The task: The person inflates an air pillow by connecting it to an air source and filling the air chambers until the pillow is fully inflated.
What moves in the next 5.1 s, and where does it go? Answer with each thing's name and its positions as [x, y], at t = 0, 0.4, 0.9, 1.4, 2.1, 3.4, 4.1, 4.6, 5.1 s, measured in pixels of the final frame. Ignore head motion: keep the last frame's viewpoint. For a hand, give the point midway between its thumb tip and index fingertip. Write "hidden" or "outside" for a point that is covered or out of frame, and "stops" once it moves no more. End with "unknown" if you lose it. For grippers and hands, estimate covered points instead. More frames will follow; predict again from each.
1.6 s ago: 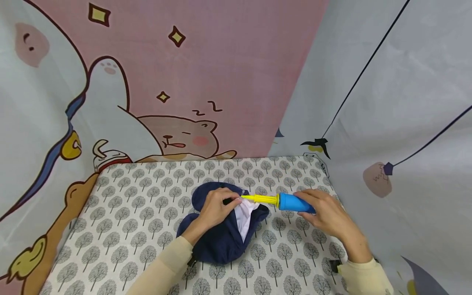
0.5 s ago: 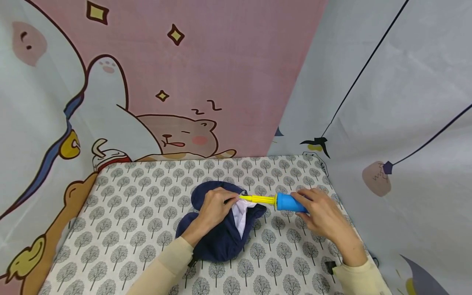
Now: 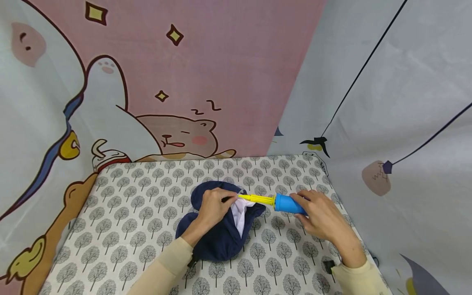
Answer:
blue and yellow hand air pump: [280, 202] [278, 203] [277, 202] [277, 202] [276, 203] [271, 201] [282, 194] [298, 190] [296, 190]
left hand: [243, 197] [243, 198] [242, 197] [243, 198] [245, 197] [266, 202] [260, 197] stops
right hand: [299, 206] [299, 207] [297, 206] [296, 206] [294, 206] [288, 203] [300, 196] [319, 190] [315, 191]

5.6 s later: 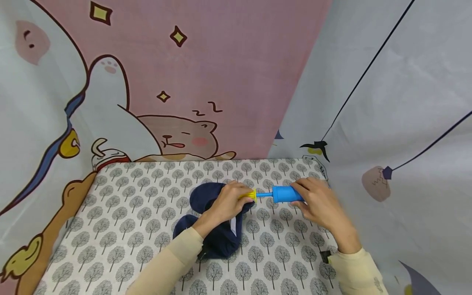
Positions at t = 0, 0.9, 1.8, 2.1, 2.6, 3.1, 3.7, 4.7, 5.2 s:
blue and yellow hand air pump: [277, 194] [280, 193] [291, 194] [281, 195] [266, 196] [281, 194] [303, 193] [270, 197] [274, 196]
right hand: [296, 194] [299, 193] [312, 194] [300, 195] [285, 196] [301, 194] [324, 195] [289, 197] [294, 196]

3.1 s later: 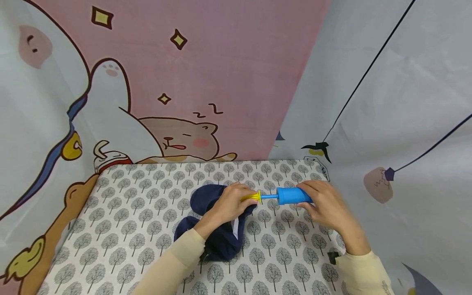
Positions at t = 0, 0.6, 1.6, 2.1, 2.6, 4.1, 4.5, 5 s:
blue and yellow hand air pump: [282, 196] [304, 195] [271, 199] [275, 198] [298, 197] [267, 200] [281, 199] [300, 195]
right hand: [302, 195] [326, 196] [290, 198] [295, 198] [319, 198] [288, 201] [301, 200] [321, 194]

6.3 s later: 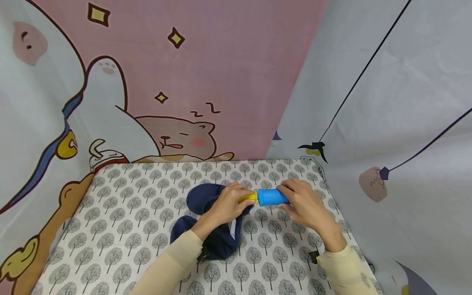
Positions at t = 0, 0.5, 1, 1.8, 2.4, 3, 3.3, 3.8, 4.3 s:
blue and yellow hand air pump: [263, 197] [275, 196] [295, 193] [288, 196] [268, 198] [277, 198] [289, 197] [295, 194] [277, 196]
right hand: [283, 197] [294, 195] [316, 193] [307, 196] [287, 198] [296, 198] [309, 198] [315, 194] [296, 195]

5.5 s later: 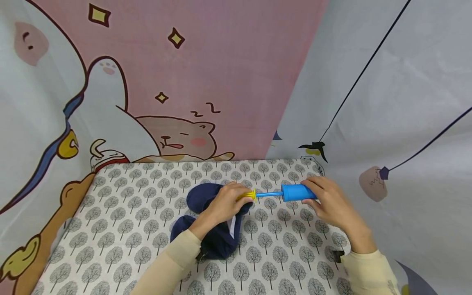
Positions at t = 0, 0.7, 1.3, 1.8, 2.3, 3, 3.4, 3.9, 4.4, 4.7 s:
blue and yellow hand air pump: [286, 193] [299, 193] [279, 196] [266, 196] [269, 197] [297, 194] [287, 194] [270, 195] [265, 196] [277, 194]
right hand: [307, 192] [320, 193] [299, 195] [285, 197] [289, 197] [317, 195] [306, 194] [289, 195] [284, 196] [297, 193]

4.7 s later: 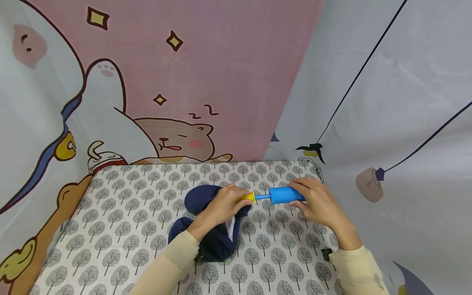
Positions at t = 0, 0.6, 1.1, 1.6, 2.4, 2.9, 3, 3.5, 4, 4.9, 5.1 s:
blue and yellow hand air pump: [274, 195] [296, 193] [291, 195] [274, 197] [267, 198] [289, 195] [293, 193] [291, 192] [274, 196] [270, 196] [278, 195]
right hand: [294, 195] [316, 192] [309, 194] [294, 197] [286, 199] [308, 194] [313, 193] [311, 192] [292, 195] [289, 196] [297, 196]

